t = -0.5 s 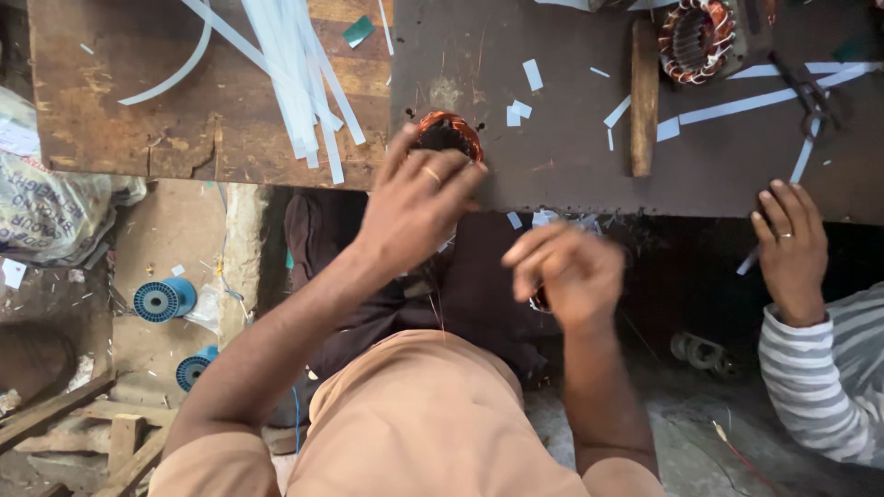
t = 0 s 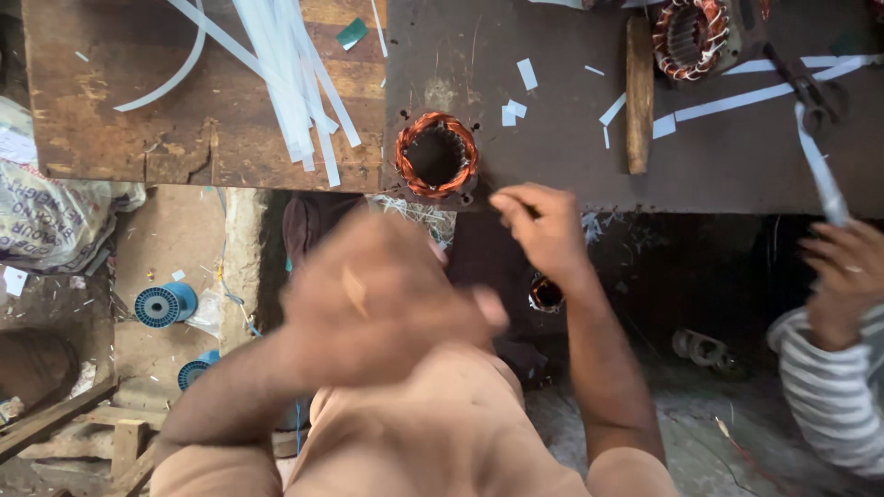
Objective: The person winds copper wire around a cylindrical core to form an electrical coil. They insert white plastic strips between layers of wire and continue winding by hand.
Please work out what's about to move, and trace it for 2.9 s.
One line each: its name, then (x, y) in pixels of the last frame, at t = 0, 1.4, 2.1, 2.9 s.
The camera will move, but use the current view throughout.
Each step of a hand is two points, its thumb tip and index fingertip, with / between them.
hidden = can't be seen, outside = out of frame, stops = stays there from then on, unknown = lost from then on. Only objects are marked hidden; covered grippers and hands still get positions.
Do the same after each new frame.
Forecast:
thin copper wire: hidden (468, 239) (499, 297) (479, 183)
left hand: (467, 319)/(476, 310) (468, 362)/(494, 336) (458, 179)/(445, 167) (451, 191)/(443, 175)
right hand: (514, 190)/(515, 181) (515, 177)/(503, 184) (484, 138)/(475, 122) (538, 152)/(527, 150)

